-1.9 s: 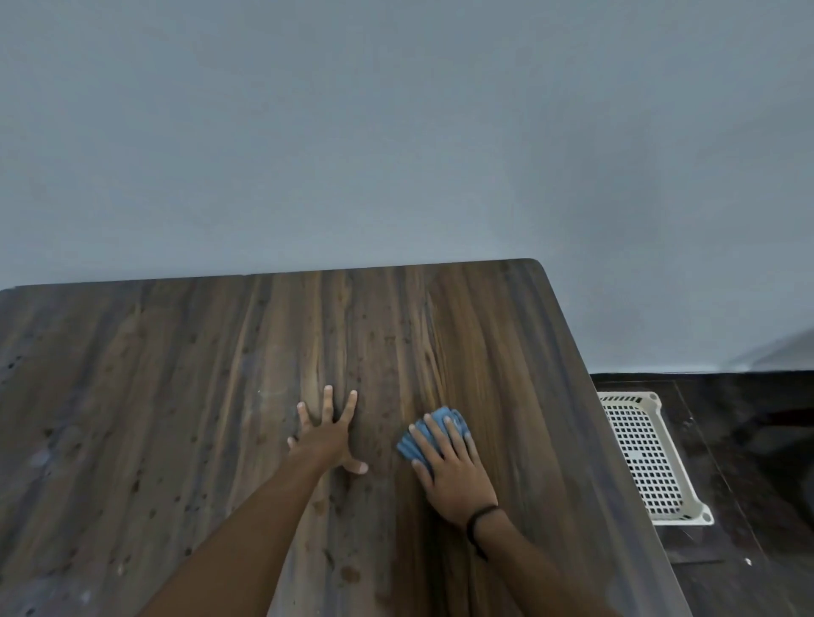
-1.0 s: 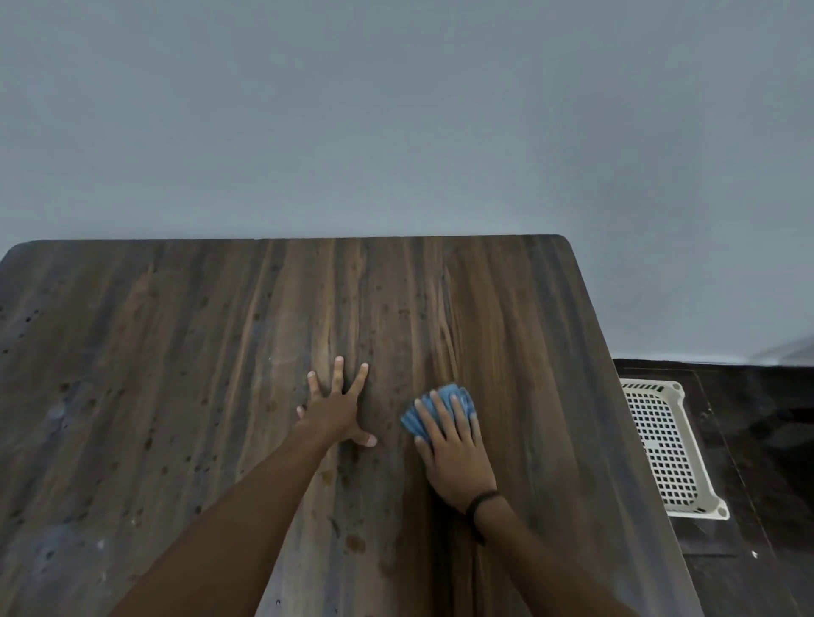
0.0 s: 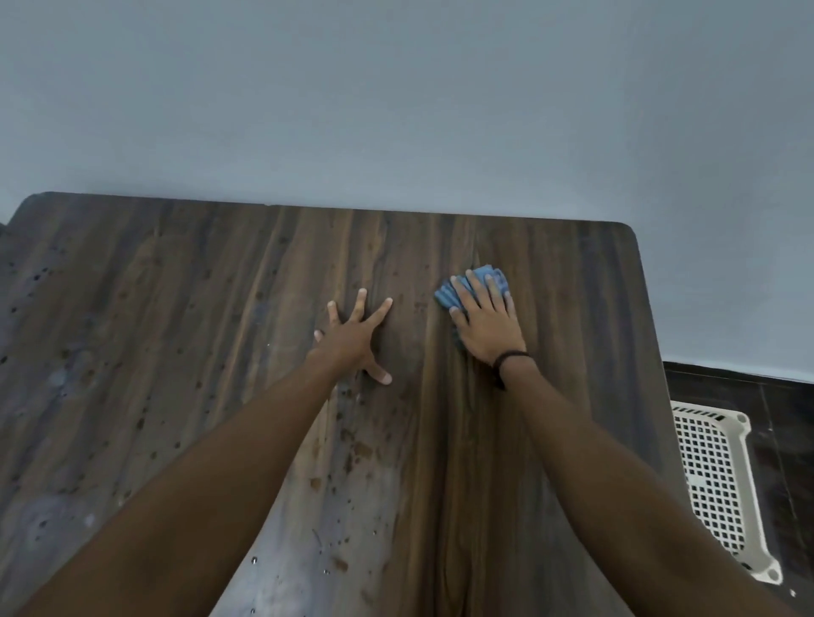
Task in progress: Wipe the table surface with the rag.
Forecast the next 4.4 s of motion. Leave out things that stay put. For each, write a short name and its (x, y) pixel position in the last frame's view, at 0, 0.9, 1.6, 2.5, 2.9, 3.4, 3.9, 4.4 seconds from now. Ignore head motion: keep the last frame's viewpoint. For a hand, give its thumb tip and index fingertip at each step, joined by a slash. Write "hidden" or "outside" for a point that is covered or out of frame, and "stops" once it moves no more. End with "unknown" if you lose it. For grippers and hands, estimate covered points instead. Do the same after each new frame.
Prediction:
blue rag: (473, 291) (469, 242) (481, 229) (440, 245) (410, 227) (403, 271) (410, 315) (403, 286)
left hand: (387, 389)/(389, 302) (388, 384)/(389, 291) (386, 382)/(388, 290) (387, 381)/(386, 290) (353, 365)/(343, 283) (355, 368)/(342, 281) (353, 365)/(342, 281) (351, 360)/(340, 280)
right hand: (456, 309)/(458, 280) (455, 256)/(454, 231) (453, 237)/(469, 216) (424, 258)/(428, 232) (389, 240)/(396, 217) (390, 291)/(384, 266) (401, 336)/(396, 307) (389, 305)/(389, 278)

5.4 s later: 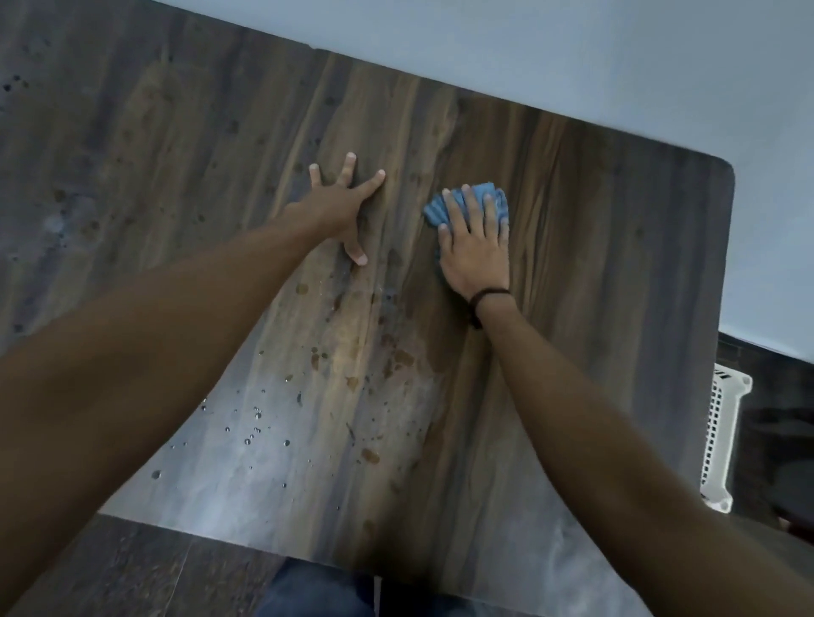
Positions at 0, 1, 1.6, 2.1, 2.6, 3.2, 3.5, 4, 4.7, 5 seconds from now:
blue rag: (467, 211) (446, 284) (440, 329) (396, 421) (360, 513) (398, 503) (404, 530) (355, 474) (324, 454) (382, 386)
left hand: (364, 272)/(381, 175) (342, 365)/(346, 262) (317, 432)/(319, 322) (317, 428)/(317, 319) (304, 486)/(292, 369) (291, 493)/(291, 377) (291, 495)/(292, 377) (292, 495)/(290, 377) (263, 442)/(248, 341) (263, 443)/(247, 344)
right hand: (446, 227)/(453, 194) (421, 301)/(432, 265) (416, 348)/(423, 308) (377, 450)/(380, 408) (346, 550)/(331, 511) (390, 532)/(375, 493) (393, 562)/(378, 523) (345, 505)/(330, 467) (307, 486)/(302, 443) (357, 405)/(360, 365)

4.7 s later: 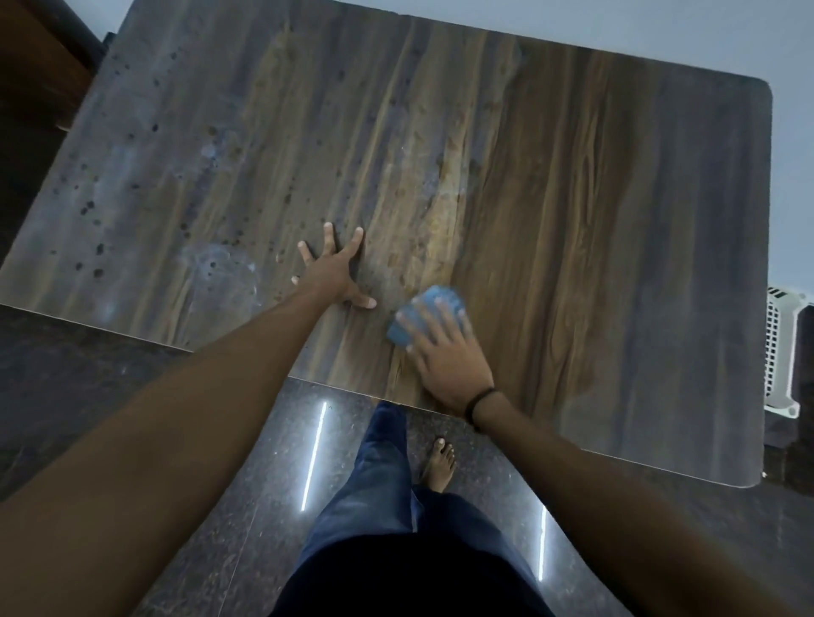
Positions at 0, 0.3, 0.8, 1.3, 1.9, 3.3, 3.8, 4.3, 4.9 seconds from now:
blue rag: (426, 318) (473, 262) (463, 249) (441, 258) (399, 329) (450, 186) (425, 219) (430, 176) (470, 157)
left hand: (375, 310)/(360, 233) (376, 310)/(360, 233) (374, 310)/(360, 231) (369, 303)/(358, 230) (349, 297)/(353, 221) (349, 297)/(353, 219) (348, 299)/(351, 217) (366, 226)/(362, 144) (402, 178)/(407, 105)
right hand: (413, 344)/(407, 310) (453, 278)/(453, 247) (437, 263)/(446, 231) (420, 277)/(425, 244) (387, 356)/(377, 323) (436, 207)/(431, 178) (427, 241)/(406, 221) (424, 201)/(411, 179) (454, 176)/(454, 151)

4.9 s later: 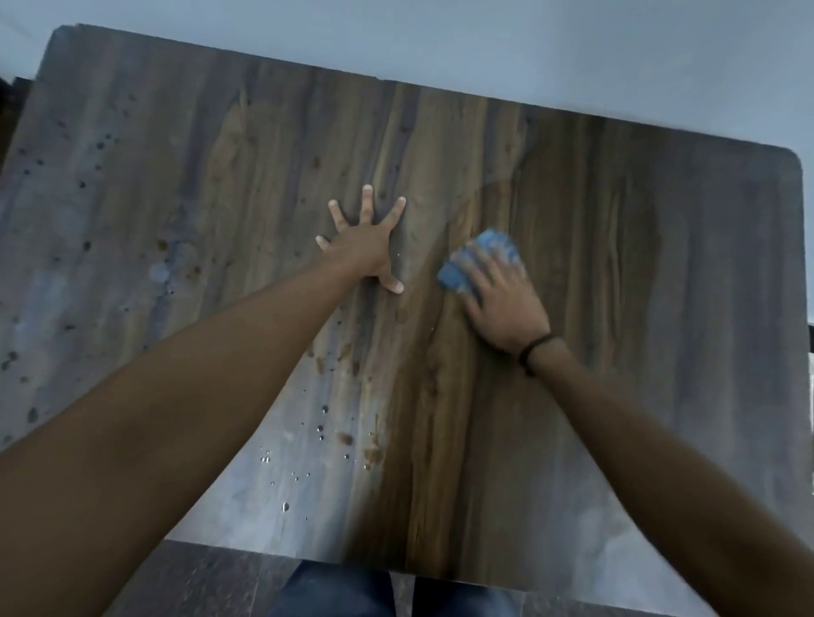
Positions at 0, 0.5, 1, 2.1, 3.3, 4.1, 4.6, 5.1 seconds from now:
blue rag: (480, 263) (533, 192) (550, 137) (518, 134) (484, 185) (458, 256) (464, 248) (433, 271)
left hand: (402, 296)/(402, 202) (401, 293)/(399, 190) (401, 296)/(402, 189) (399, 292)/(401, 186) (352, 281)/(345, 179) (351, 281)/(343, 181) (324, 321)/(329, 224) (333, 344)/(330, 253)
right hand: (463, 287)/(460, 254) (510, 210)/(519, 179) (521, 145)/(539, 118) (493, 147)/(504, 119) (463, 204)/(469, 171) (436, 275)/(445, 240) (436, 263)/(453, 231) (398, 287)/(420, 252)

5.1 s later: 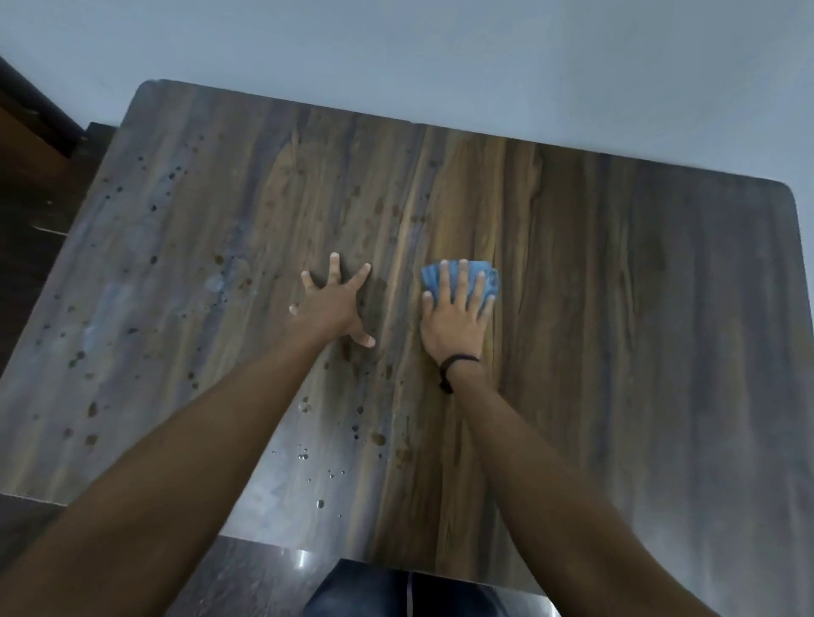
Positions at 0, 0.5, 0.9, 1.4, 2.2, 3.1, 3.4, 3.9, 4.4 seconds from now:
blue rag: (460, 284) (448, 332) (440, 346) (420, 381) (409, 400) (414, 423) (389, 455) (421, 475) (426, 448)
left hand: (368, 349)/(367, 267) (364, 365)/(361, 278) (362, 367)/(361, 278) (364, 367)/(362, 277) (363, 366)/(363, 278) (340, 427)/(335, 338) (339, 429)/(336, 337) (321, 466)/(323, 374) (319, 468)/(323, 372)
right hand: (428, 297)/(448, 267) (423, 352)/(436, 318) (414, 363)/(428, 328) (403, 408)/(405, 369) (389, 427)/(394, 386) (399, 450)/(399, 408) (376, 488)/(372, 445) (406, 506)/(405, 461) (402, 470)/(412, 429)

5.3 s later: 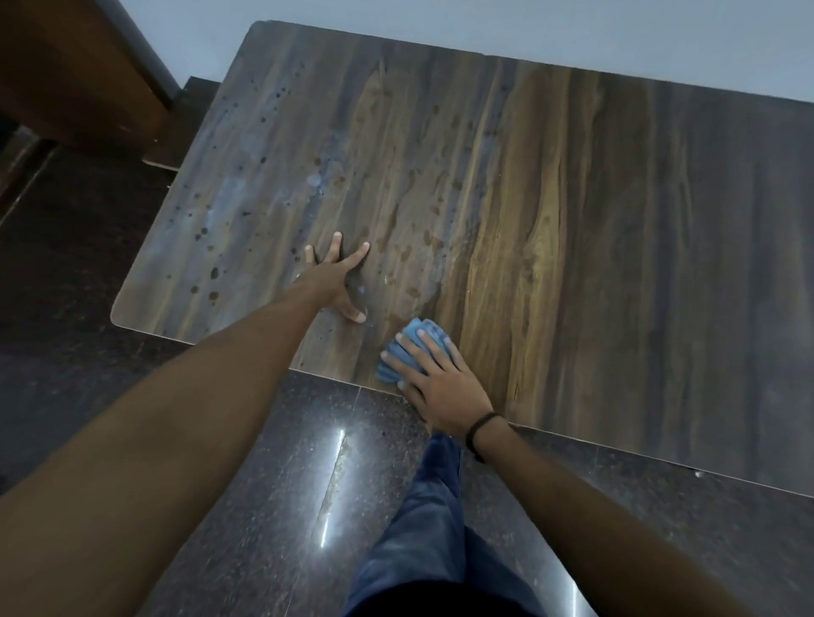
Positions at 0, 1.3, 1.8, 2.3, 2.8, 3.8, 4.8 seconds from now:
blue rag: (413, 351) (425, 356) (445, 302) (452, 272) (435, 279) (476, 215) (456, 218)
right hand: (405, 379)/(392, 349) (421, 384)/(402, 356) (437, 326)/(424, 297) (440, 292)/(433, 263) (426, 301)/(416, 273) (461, 230)/(459, 204) (446, 239)/(438, 213)

